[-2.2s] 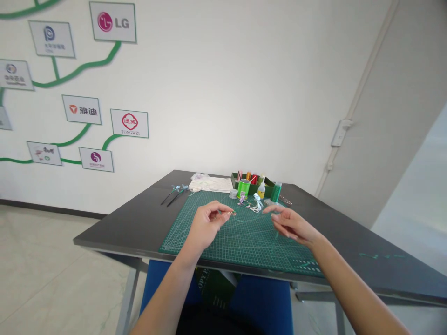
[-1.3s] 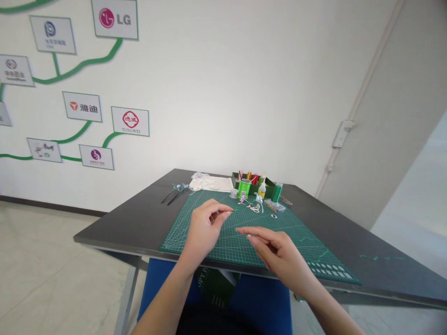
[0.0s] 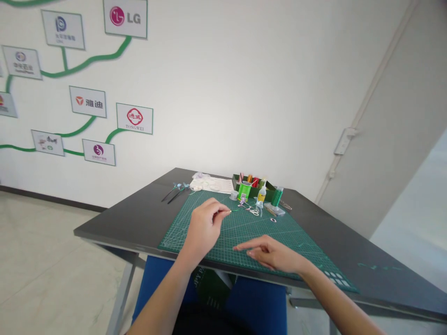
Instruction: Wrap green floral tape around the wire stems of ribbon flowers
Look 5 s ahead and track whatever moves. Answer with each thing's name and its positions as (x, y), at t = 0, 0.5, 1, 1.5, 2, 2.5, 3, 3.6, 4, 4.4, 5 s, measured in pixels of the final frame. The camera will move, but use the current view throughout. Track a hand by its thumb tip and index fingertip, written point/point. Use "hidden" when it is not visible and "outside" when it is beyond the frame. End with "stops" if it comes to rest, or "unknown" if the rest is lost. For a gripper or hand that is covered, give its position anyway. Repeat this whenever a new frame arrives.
light blue ribbon flower with green wire stem: (250, 207) (257, 219) (272, 232) (267, 214) (254, 187) (265, 184) (267, 186) (275, 203) (282, 216) (283, 202) (274, 195)
thin green floral tape strand: hidden hidden hidden hidden (316, 250) (330, 261) (342, 262) hidden hidden hidden hidden
left hand: (226, 210)/(230, 218) (232, 217)/(237, 224) (240, 222)/(245, 231) (235, 213)/(243, 217) (230, 193)/(233, 196) (240, 189)/(243, 193) (239, 187)/(243, 191) (242, 197)/(244, 204) (252, 205)/(251, 214) (249, 196)/(248, 205) (248, 196)/(247, 200)
right hand: (245, 252)/(232, 252) (265, 244)/(244, 242) (254, 201)/(238, 195) (248, 237)/(231, 229) (258, 209)/(251, 205) (251, 203)/(248, 200) (257, 210)/(237, 208) (280, 209)/(249, 211) (282, 158)/(260, 159) (254, 198)/(242, 197) (253, 212)/(252, 212)

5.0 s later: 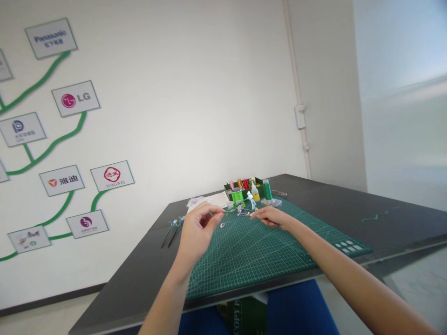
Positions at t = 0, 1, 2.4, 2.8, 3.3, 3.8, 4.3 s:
light blue ribbon flower with green wire stem: (244, 201) (223, 193) (246, 212) stops
left hand: (223, 213)/(225, 217) (209, 210)/(209, 210) (233, 234)/(237, 239) (233, 235)/(235, 239) (234, 236)/(234, 238) (234, 234)/(235, 239) (236, 237)/(236, 240)

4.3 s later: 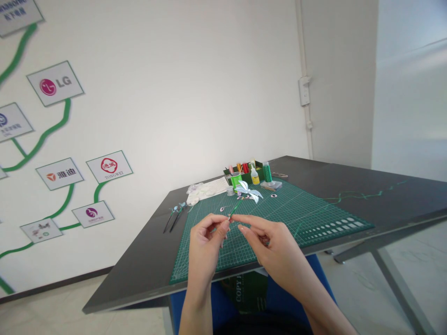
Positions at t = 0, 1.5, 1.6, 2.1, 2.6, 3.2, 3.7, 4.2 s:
light blue ribbon flower with green wire stem: (244, 195) (244, 197) (244, 197) (246, 198) (248, 198) (272, 217) (273, 217) (265, 210)
left hand: (231, 220)/(231, 224) (233, 219)/(233, 227) (233, 219)/(233, 227) (235, 221)/(231, 227) (232, 219)/(232, 226) (245, 231)/(242, 243) (244, 231)/(242, 245) (237, 228)/(237, 241)
right hand: (239, 226)/(227, 224) (242, 227)/(225, 222) (242, 227)/(225, 222) (242, 227)/(227, 226) (239, 224)/(229, 224) (242, 217)/(230, 220) (238, 221)/(227, 227) (239, 224)/(230, 228)

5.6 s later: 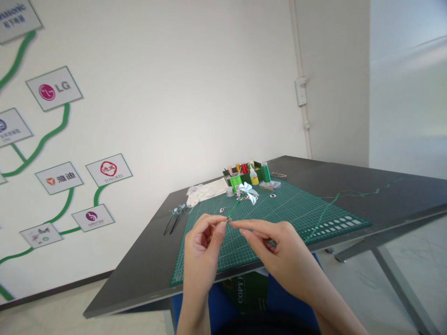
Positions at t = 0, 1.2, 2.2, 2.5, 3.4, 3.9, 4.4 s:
light blue ribbon flower with green wire stem: (244, 196) (268, 222) (234, 198) (242, 200) (246, 201) (226, 197) (201, 190)
thin green floral tape strand: (325, 208) (322, 234) (337, 207) hidden hidden hidden (299, 180)
left hand: (226, 222)/(229, 224) (226, 231)/(238, 234) (211, 217)/(219, 218) (221, 221)/(232, 223) (217, 220)/(227, 220) (215, 219)/(214, 215) (203, 213)/(200, 208)
right hand: (241, 232)/(226, 230) (240, 204)/(218, 205) (262, 257)/(249, 264) (264, 233)/(237, 235) (242, 222)/(231, 225) (259, 177)/(256, 179) (290, 163)/(296, 156)

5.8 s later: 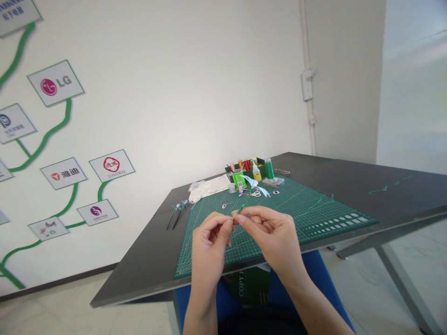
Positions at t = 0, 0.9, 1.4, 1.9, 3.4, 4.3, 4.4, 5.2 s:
right hand: (235, 217)/(235, 221) (236, 219)/(231, 222) (242, 217)/(230, 222) (236, 220)/(232, 225) (244, 215)/(231, 220) (234, 223)/(233, 224) (233, 224)/(236, 226) (240, 217)/(227, 218)

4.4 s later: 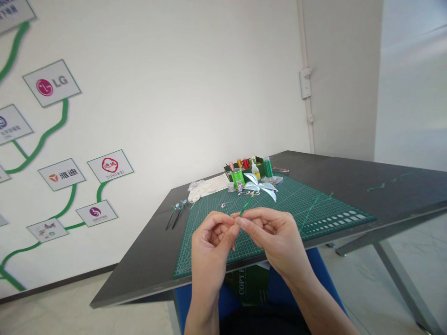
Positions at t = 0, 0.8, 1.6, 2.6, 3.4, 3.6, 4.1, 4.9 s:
light blue ribbon flower with green wire stem: (255, 192) (246, 189) (255, 192) (279, 209) (281, 210) (271, 202) (259, 196) (248, 191)
left hand: (241, 223)/(235, 226) (237, 220)/(239, 227) (238, 222)/(237, 226) (242, 229)/(244, 237) (241, 229)/(246, 239) (236, 226)/(241, 235) (234, 221)/(238, 223) (237, 223)/(234, 226)
right hand: (232, 223)/(235, 225) (239, 216)/(226, 217) (239, 220)/(227, 219) (247, 224)/(237, 226) (246, 219)/(239, 227) (242, 219)/(241, 234) (243, 221)/(228, 224) (240, 225)/(226, 225)

